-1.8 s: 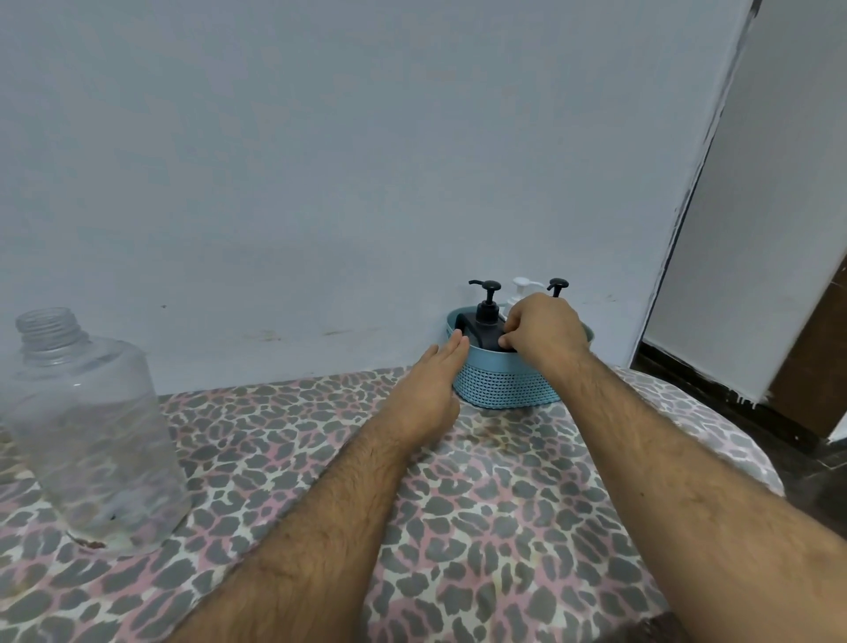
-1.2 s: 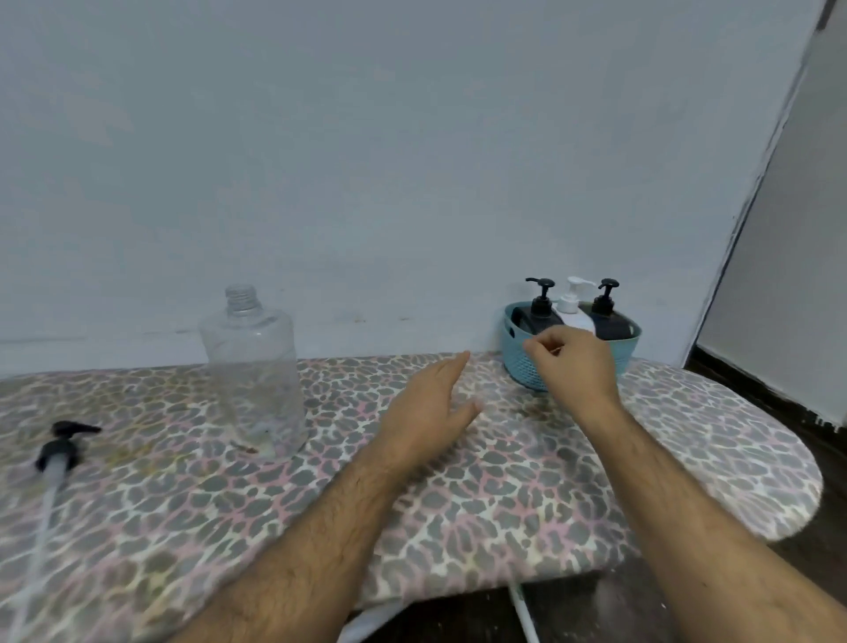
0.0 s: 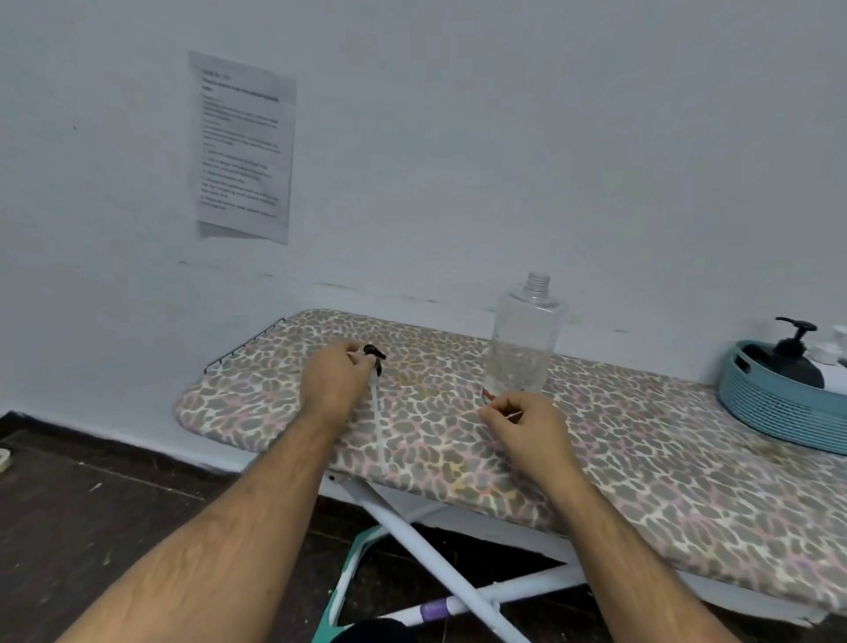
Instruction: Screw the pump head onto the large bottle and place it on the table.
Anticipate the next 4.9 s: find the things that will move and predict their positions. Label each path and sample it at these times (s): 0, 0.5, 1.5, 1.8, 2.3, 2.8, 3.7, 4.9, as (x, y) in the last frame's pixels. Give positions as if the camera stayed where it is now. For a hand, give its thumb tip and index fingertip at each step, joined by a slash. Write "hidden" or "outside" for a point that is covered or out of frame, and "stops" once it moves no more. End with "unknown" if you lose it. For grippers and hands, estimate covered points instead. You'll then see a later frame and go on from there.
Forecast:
large clear plastic bottle: (523, 341) (523, 341) (523, 341) (523, 341) (521, 348) (527, 370) (544, 404) (580, 413)
black pump head with long tube: (373, 369) (371, 364) (525, 296) (571, 302) (610, 298) (659, 257) (784, 124) (617, 321)
left hand: (370, 349)/(355, 343) (388, 352)/(362, 372) (534, 279)/(531, 283) (528, 278)/(524, 280) (549, 323)/(514, 282) (562, 374)/(520, 315) (588, 416)/(539, 343) (636, 401)/(584, 333)
right hand: (482, 407)/(482, 420) (454, 395)/(456, 407) (530, 300)/(532, 299) (570, 301)/(567, 294) (612, 296)/(610, 295) (663, 263)/(670, 241) (812, 135)/outside (624, 336)/(628, 309)

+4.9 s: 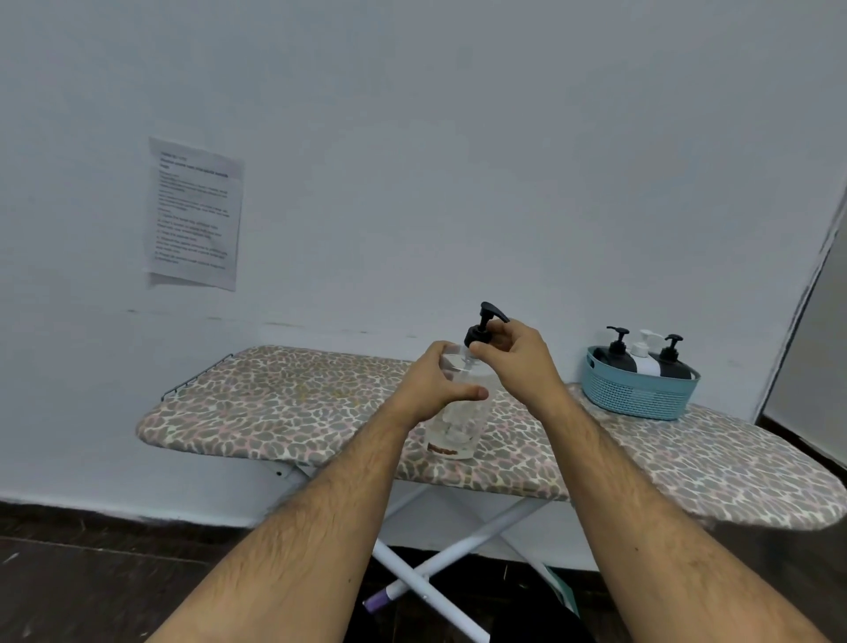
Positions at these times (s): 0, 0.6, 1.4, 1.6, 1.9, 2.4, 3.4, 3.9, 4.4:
large clear plastic bottle: (461, 404) (454, 408) (452, 415) stops
black pump head with long tube: (476, 338) (466, 340) (463, 352) (464, 350) (457, 349) (464, 355) stops
left hand: (487, 388)/(459, 348) (480, 389)/(447, 358) (476, 402)/(443, 365) stops
right hand: (472, 345)/(476, 328) (462, 345)/(456, 339) (460, 347)/(454, 346) (450, 351)/(462, 352) (448, 339)/(452, 336) (447, 355)/(471, 357) (465, 349)/(455, 346) (464, 350)/(455, 341) (451, 347)/(459, 344)

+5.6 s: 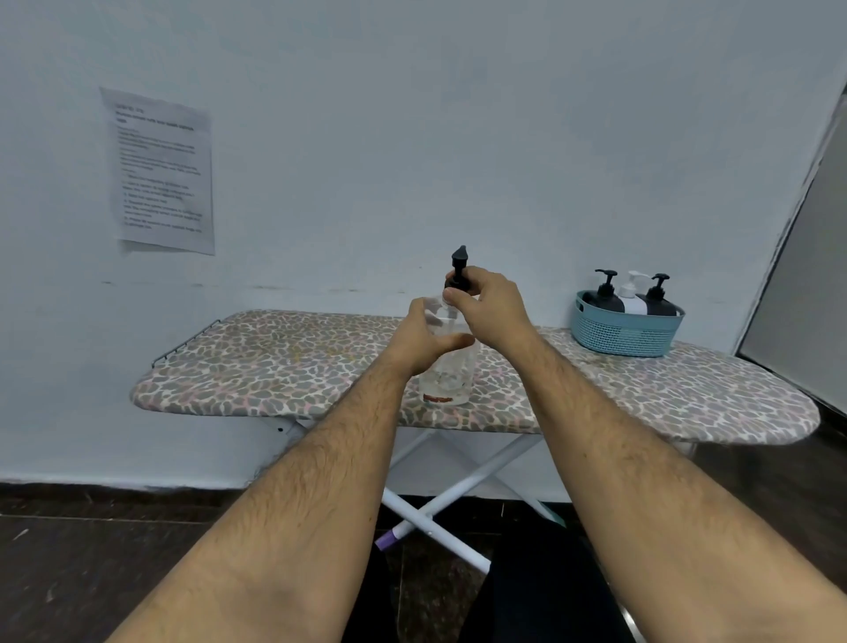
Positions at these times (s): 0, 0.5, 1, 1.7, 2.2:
large clear plastic bottle: (450, 353) (448, 346) (454, 345) (499, 295) (529, 289)
black pump head with long tube: (457, 284) (449, 279) (461, 278) (505, 235) (534, 239)
left hand: (474, 335)/(438, 304) (466, 326)/(435, 296) (440, 362)/(430, 327) (490, 307)/(483, 282) (520, 298)/(516, 275)
right hand: (449, 289)/(446, 282) (483, 287)/(466, 294) (460, 367)/(470, 328) (508, 309)/(517, 285) (538, 302)/(543, 278)

